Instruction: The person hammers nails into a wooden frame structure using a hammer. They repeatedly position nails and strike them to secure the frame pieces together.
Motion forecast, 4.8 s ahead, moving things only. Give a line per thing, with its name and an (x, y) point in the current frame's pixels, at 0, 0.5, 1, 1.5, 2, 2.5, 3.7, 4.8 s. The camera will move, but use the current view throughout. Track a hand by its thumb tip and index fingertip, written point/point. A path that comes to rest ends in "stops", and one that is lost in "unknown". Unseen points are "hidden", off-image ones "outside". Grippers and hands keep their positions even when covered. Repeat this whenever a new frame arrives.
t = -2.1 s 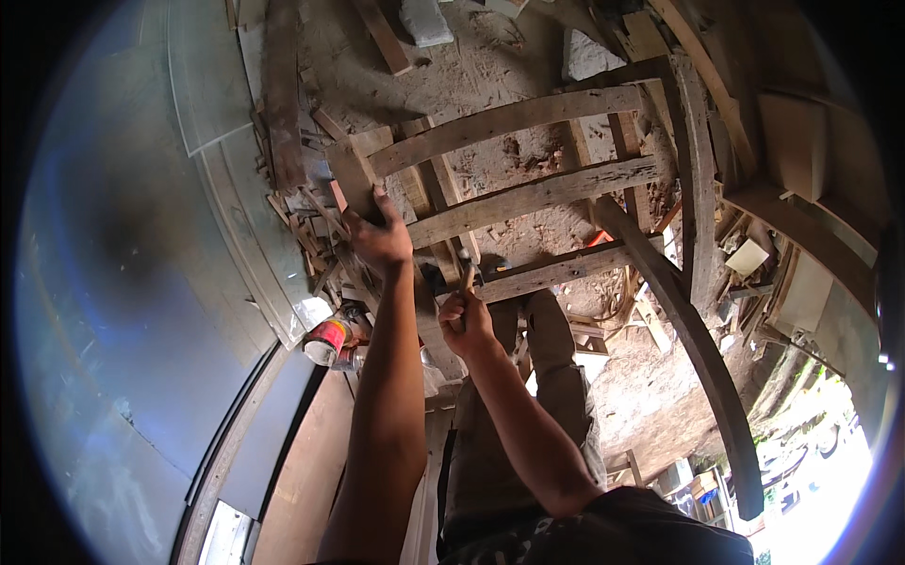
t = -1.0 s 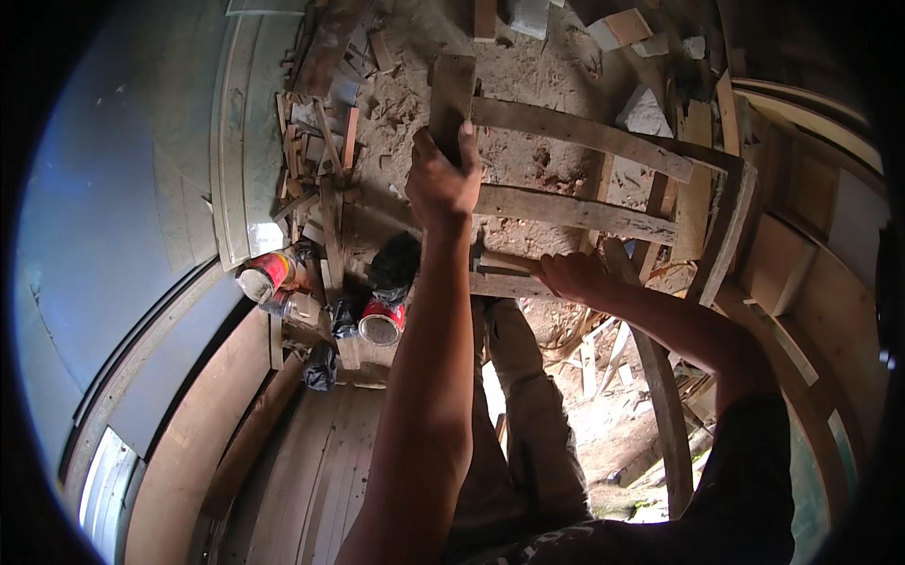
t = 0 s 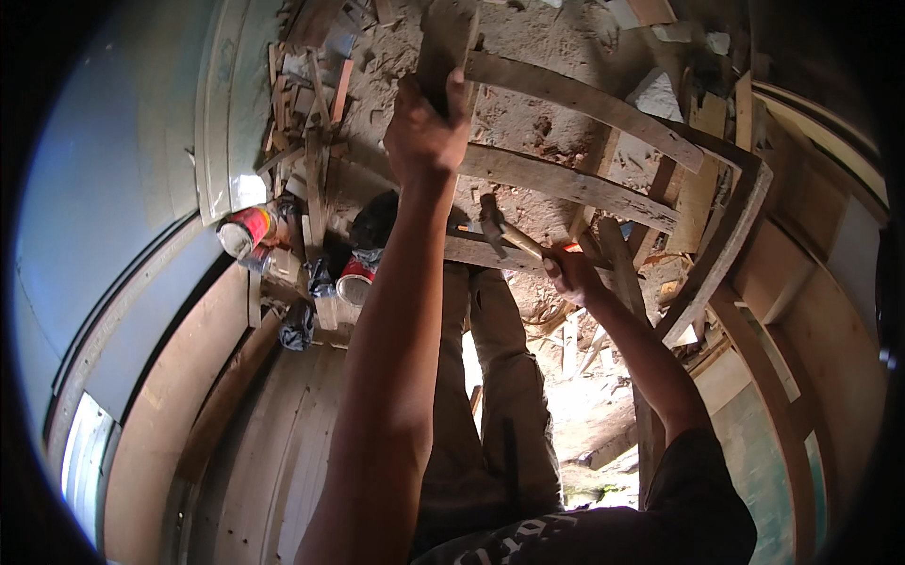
claw hammer with wooden handle: (520, 240) (519, 209) (541, 215) (526, 201) (545, 217) (529, 206) (544, 220) (533, 206)
left hand: (457, 78)/(412, 89) (460, 76)/(422, 89) (455, 66)/(418, 76) (448, 66)/(424, 80) (426, 117)/(430, 103) (500, 132)/(469, 146) (495, 118)/(481, 113) (487, 118)/(479, 99)
right hand: (538, 260)/(545, 261) (530, 244)/(535, 255) (535, 239)/(537, 251) (536, 239)/(535, 246) (538, 255)/(545, 252) (527, 238)/(537, 242) (533, 244)/(546, 246) (534, 232)/(545, 226)

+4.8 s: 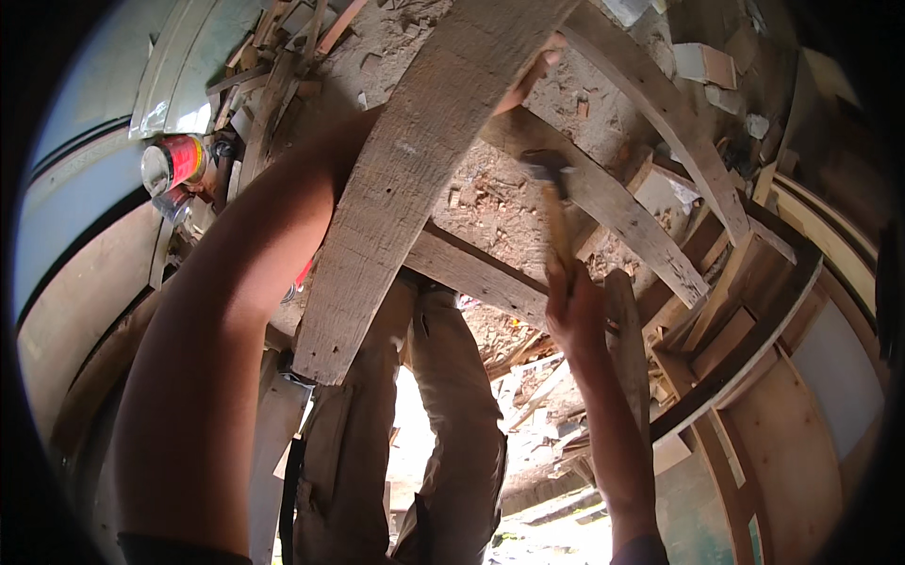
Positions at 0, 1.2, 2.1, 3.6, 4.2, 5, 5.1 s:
claw hammer with wooden handle: (556, 219) (562, 205) (493, 243) (505, 249) (525, 212) (471, 304) (474, 309)
left hand: (542, 78)/(542, 52) (532, 67)/(530, 43) (449, 113)/(394, 89) (446, 112)/(367, 73) (441, 114)/(376, 78) (455, 106)/(388, 74) (446, 112)/(385, 83)
right hand: (549, 254)/(561, 251) (550, 245)/(560, 260) (533, 277)/(545, 269) (547, 271)/(554, 263) (570, 249)/(568, 244) (509, 314)/(531, 301) (501, 331)/(525, 319)

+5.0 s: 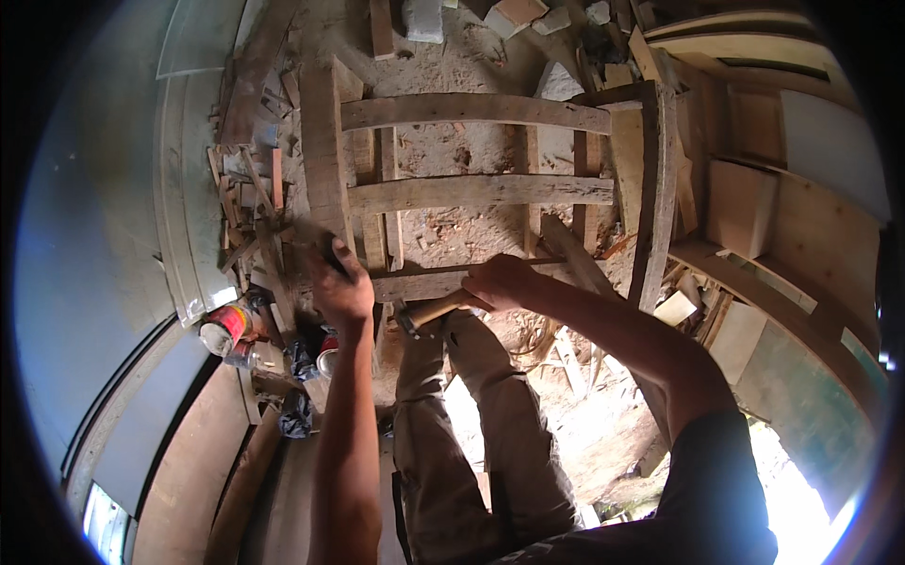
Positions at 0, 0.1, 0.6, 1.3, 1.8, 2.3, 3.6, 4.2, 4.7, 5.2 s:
claw hammer with wooden handle: (436, 308) (443, 310) (514, 332) (519, 329) (492, 274) hidden (449, 256) stops
black plastic bag: (335, 301) (335, 301) (335, 301) (335, 301) (335, 301) (335, 301) (376, 315) (411, 329) (449, 365) (451, 342)
left hand: (341, 237)/(314, 237) (340, 242)/(315, 243) (332, 237)/(311, 235) (330, 308)/(325, 305) (311, 331)/(326, 315) (336, 408)/(338, 383) (403, 311)/(399, 298) (412, 374)/(406, 362) (476, 398)/(467, 386) (455, 331)/(457, 319)
right hand: (466, 300)/(479, 285) (472, 313)/(487, 298) (499, 364)/(507, 370) (514, 339)/(508, 346) (484, 273)/(485, 256) (461, 268)/(463, 253) (411, 339)/(421, 326) (417, 274)/(414, 278) (462, 330)/(429, 327) (474, 330)/(441, 321)

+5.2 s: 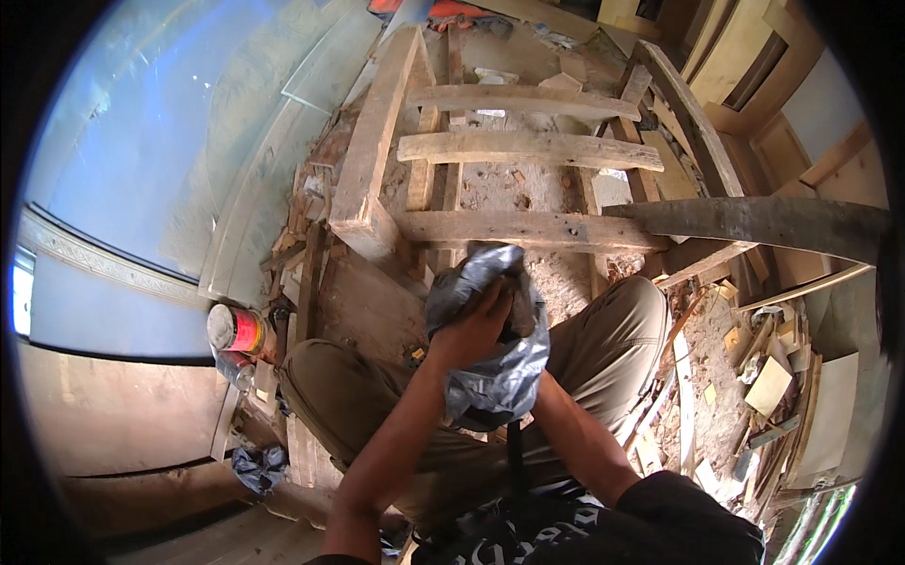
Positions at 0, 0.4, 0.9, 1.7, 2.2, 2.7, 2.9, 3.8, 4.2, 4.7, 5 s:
claw hammer with wooden handle: (504, 300) (504, 300) (504, 300) (504, 300) (504, 300) (504, 300) (504, 300) (504, 300) (504, 300) (496, 301) (475, 302)
black plastic bag: (492, 339) (509, 355) (497, 351) (489, 368) (485, 348) (490, 339) (482, 350) (362, 351) (357, 317) stops
small bunch of metal nails: hidden hidden hidden hidden (475, 315) (373, 295) (370, 305) (364, 324) (363, 327) (313, 302) (329, 295)
left hand: (499, 324)/(503, 291) (523, 371)/(515, 331) (456, 326)/(483, 299) (473, 326)/(487, 311) (460, 308)/(469, 315) (371, 303)/(387, 298) (425, 319)/(431, 317) (333, 338)/(337, 335) (364, 322)/(364, 322) (292, 304)/(297, 293) (308, 297)/(320, 285)
right hand: (525, 287)/(480, 284) (521, 304)/(477, 303) (489, 292)/(448, 294) (520, 308)/(481, 313) (505, 295)/(469, 301) (500, 302)/(465, 311) (491, 308)/(459, 319) (368, 333)/(351, 329) (486, 297)/(499, 296) (509, 304)/(517, 295) (489, 313)/(491, 302)

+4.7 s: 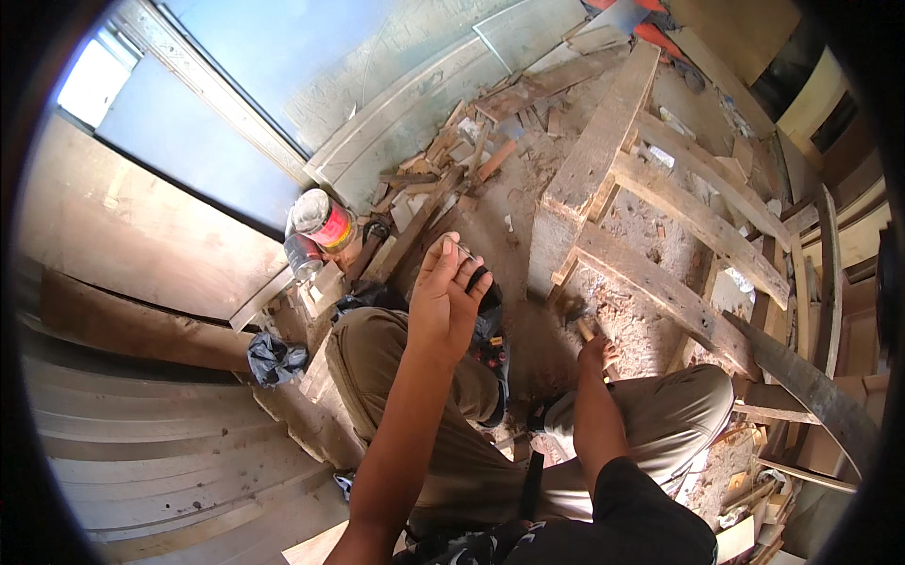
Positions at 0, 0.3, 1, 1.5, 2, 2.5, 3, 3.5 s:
claw hammer with wooden handle: (585, 332) (571, 323) (657, 369) (694, 380) (688, 376) (680, 372) (674, 374) (674, 379)
small bunch of metal nails: (464, 254) (504, 265) (637, 201) (759, 258) (766, 276) (764, 280) (769, 256) (765, 262)
left hand: (443, 245)/(449, 236) (483, 255)/(498, 249) (642, 200)/(640, 194) (765, 267)/(762, 260) (773, 284)/(769, 278) (769, 288)/(767, 283) (777, 260)/(772, 255) (772, 267)/(768, 260)
right hand: (590, 340)/(601, 336) (573, 339)/(579, 330) (650, 405)/(642, 401) (675, 411)/(664, 410) (670, 410)/(658, 412) (663, 409)/(655, 412) (656, 408)/(649, 409) (657, 407)/(651, 406)

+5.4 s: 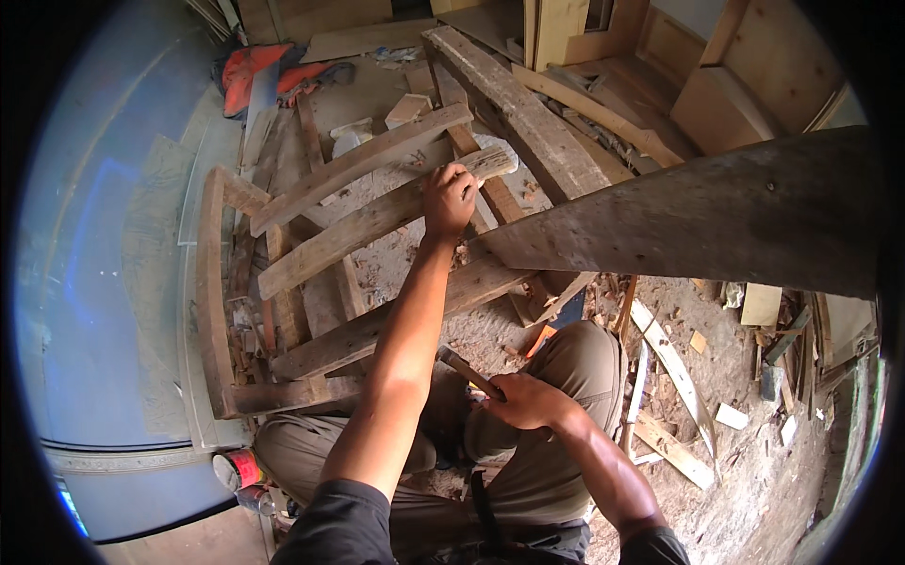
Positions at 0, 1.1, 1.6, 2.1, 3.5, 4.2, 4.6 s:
claw hammer with wooden handle: (472, 376) (473, 368) (475, 395) (502, 360) (470, 175) (484, 236) (473, 222)
small bunch of metal nails: (468, 181) (473, 155) (471, 162) (483, 160) (479, 163) hidden hidden
left hand: (480, 182)/(473, 183) (481, 148)/(476, 148) (484, 157)/(478, 154) (494, 157)/(488, 152) (492, 161)/(488, 153) (407, 168)/(401, 181) (406, 192)/(400, 218)
right hand: (482, 404)/(494, 398) (484, 395)/(499, 393) (491, 438)/(498, 436) (484, 419)/(496, 372) (457, 210)/(475, 193) (447, 272)/(460, 266) (430, 244)/(417, 269)

